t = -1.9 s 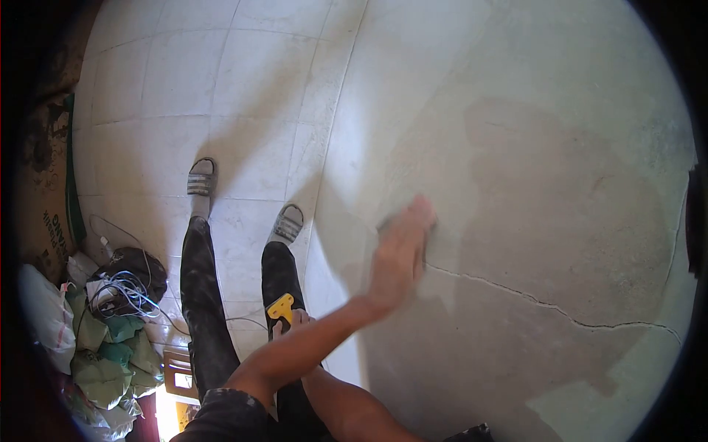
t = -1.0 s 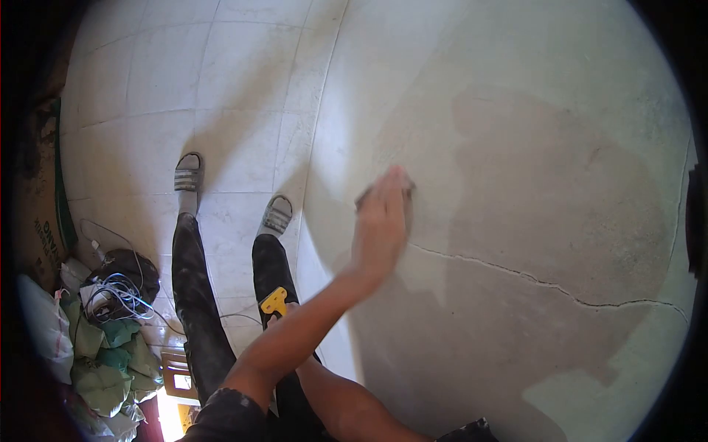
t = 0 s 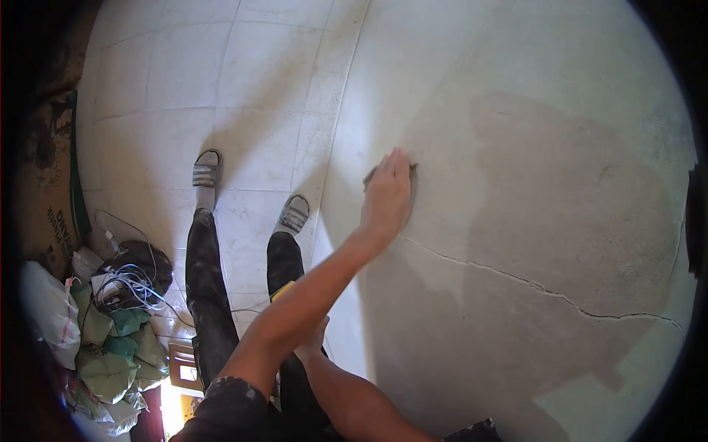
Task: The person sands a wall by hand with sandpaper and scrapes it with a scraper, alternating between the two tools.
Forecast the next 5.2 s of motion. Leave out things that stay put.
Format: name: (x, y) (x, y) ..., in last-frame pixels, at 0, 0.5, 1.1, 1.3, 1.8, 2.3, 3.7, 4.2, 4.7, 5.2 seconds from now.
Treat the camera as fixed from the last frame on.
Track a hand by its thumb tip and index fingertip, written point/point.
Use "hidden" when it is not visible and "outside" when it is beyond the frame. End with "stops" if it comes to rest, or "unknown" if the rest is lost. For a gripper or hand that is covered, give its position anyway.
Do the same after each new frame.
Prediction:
folded brown sandpaper: (389, 178) (405, 230) (389, 163) (401, 219) (379, 163) (390, 193) (377, 167) (384, 203) (384, 153) (390, 181)
left hand: (408, 181)/(405, 154) (415, 229)/(420, 198) (400, 163)/(399, 158) (421, 226)/(423, 207) (390, 167)/(392, 151) (401, 189)/(401, 172) (385, 180)/(385, 172) (391, 198)/(391, 195) (387, 162)/(387, 159) (390, 176)/(389, 174)

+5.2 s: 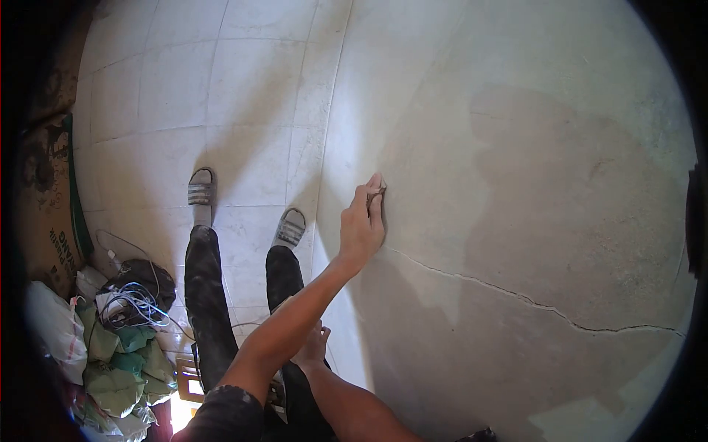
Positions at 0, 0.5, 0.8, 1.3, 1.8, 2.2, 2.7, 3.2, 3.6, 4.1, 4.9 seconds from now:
folded brown sandpaper: (375, 192) (373, 193) (368, 198) (365, 232) (364, 208) (385, 243) (376, 176) (401, 257) (408, 277) (378, 217) (368, 238)
left hand: (374, 187)/(374, 185) (375, 192)/(373, 185) (375, 202)/(374, 195) (369, 225)/(369, 213) (369, 208)/(371, 195) (393, 237)/(392, 220) (388, 196)/(383, 188) (401, 244)/(401, 234) (402, 271)/(409, 251) (401, 229)/(402, 209) (377, 243)/(377, 229)

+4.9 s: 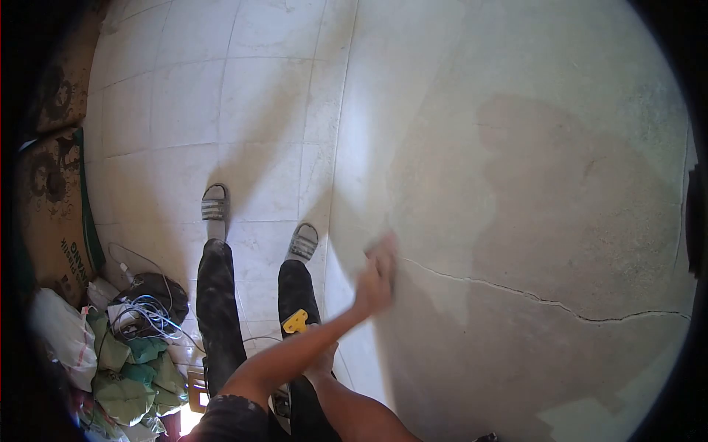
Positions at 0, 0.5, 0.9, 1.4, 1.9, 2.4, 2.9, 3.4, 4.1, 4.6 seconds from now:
folded brown sandpaper: (381, 249) (378, 260) (374, 247) (368, 242) (363, 203) (366, 240) (363, 196) (363, 244) (366, 205) (364, 252)
left hand: (389, 254)/(388, 240) (377, 269)/(380, 257) (385, 249)/(380, 235) (375, 255)/(384, 229) (372, 227)/(381, 196) (370, 251)/(386, 220) (368, 225)/(381, 190) (367, 251)/(382, 220) (370, 234)/(382, 201) (369, 259)/(380, 228)

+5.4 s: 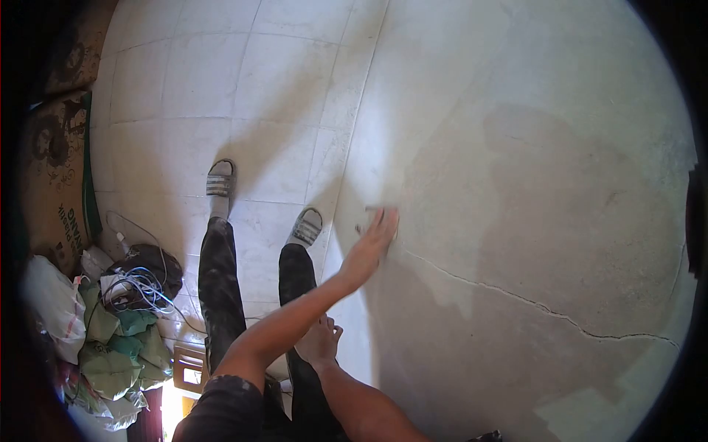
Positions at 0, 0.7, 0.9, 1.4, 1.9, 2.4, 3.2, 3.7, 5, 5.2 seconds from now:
folded brown sandpaper: (377, 222) (377, 212) (371, 229) (375, 220) (380, 221) (383, 168) (382, 177) (360, 252) hidden hidden
yellow scraper: (304, 315) (306, 321) (306, 321) (306, 321) (304, 317) (302, 313) (301, 312) (306, 318) outside outside
left hand: (372, 246)/(399, 213) (366, 246)/(396, 213) (361, 250)/(391, 219) (363, 256)/(392, 227) (376, 233)/(401, 202) (376, 200)/(404, 169) (373, 206)/(404, 175) (347, 269)/(384, 250) unknown
right hand: (296, 330)/(311, 311) (294, 328)/(310, 314) (295, 329)/(309, 316) (295, 328)/(310, 315) (298, 327)/(312, 316) (300, 324)/(313, 313) (298, 327)/(311, 316) (293, 324)/(310, 313) outside outside

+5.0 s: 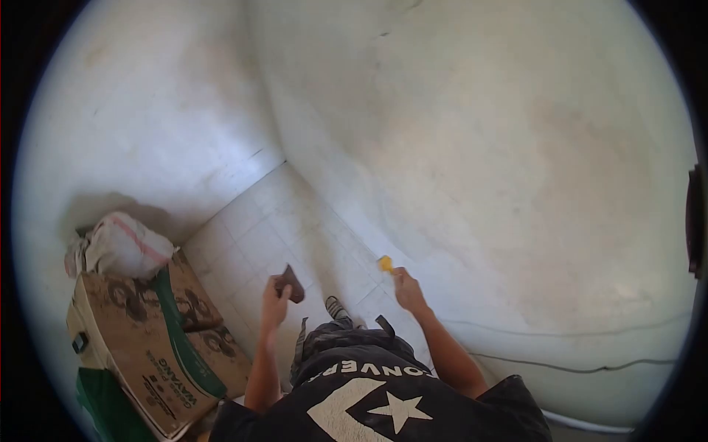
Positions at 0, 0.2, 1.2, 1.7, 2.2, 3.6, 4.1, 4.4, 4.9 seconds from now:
folded brown sandpaper: (290, 284) (343, 300) (244, 301) (230, 318) (229, 330) (223, 336) (224, 326) (232, 326) (229, 333)
yellow scraper: (386, 265) (362, 305) (252, 311) (254, 314) (235, 319) (241, 324) (235, 335) (237, 343) (241, 348)
left hand: (290, 286)/(287, 279) (339, 305)/(342, 298) (240, 309)/(250, 301) (223, 318)/(236, 308) (222, 327)/(235, 316) (215, 334)/(229, 320) (222, 324)/(221, 316) (224, 321)/(223, 312) (226, 336)/(237, 328)
right hand: (391, 274)/(393, 273) (371, 309)/(379, 304) (257, 322)/(265, 332) (259, 324)/(274, 335) (241, 327)/(262, 339) (239, 337)/(264, 350) (239, 352)/(254, 362) (240, 359)/(254, 367) (243, 362)/(258, 369)

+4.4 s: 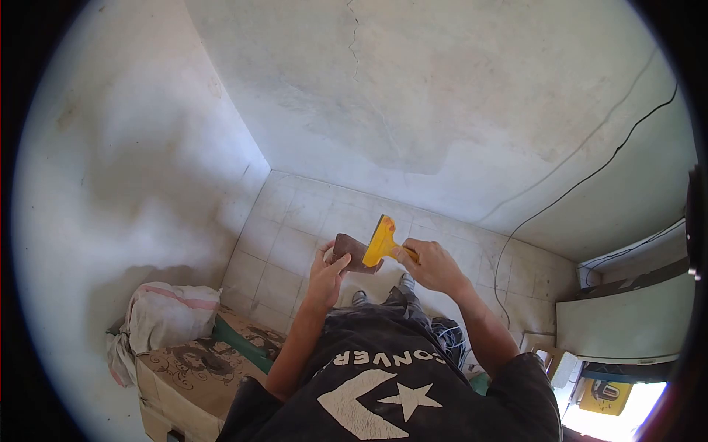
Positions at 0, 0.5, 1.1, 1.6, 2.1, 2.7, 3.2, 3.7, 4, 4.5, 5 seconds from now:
folded brown sandpaper: (355, 254) (355, 267) (357, 263) (353, 264) (341, 237) (342, 228) (338, 222) (338, 222) (341, 223) (350, 229) (362, 239)
yellow scraper: (383, 242) (385, 254) (380, 253) (375, 252) (387, 218) (379, 215) (374, 202) (379, 200) (379, 203) (399, 191) (406, 197)
left hand: (345, 254)/(338, 249) (356, 267)/(358, 258) (355, 263)/(362, 261) (354, 259)/(369, 258) (333, 235)/(343, 231) (329, 225)/(343, 221) (326, 218)/(342, 214) (327, 219)/(343, 214) (331, 220)/(345, 214) (345, 229)/(356, 220) (356, 245)/(362, 236)
right hand: (397, 250)/(409, 259) (397, 260)/(408, 268) (390, 262)/(403, 264) (386, 258)/(397, 259) (395, 233)/(406, 234) (380, 232)/(395, 233) (375, 221)/(391, 220) (379, 220)/(396, 217) (383, 220)/(395, 218) (400, 209)/(413, 207) (408, 217)/(421, 214)

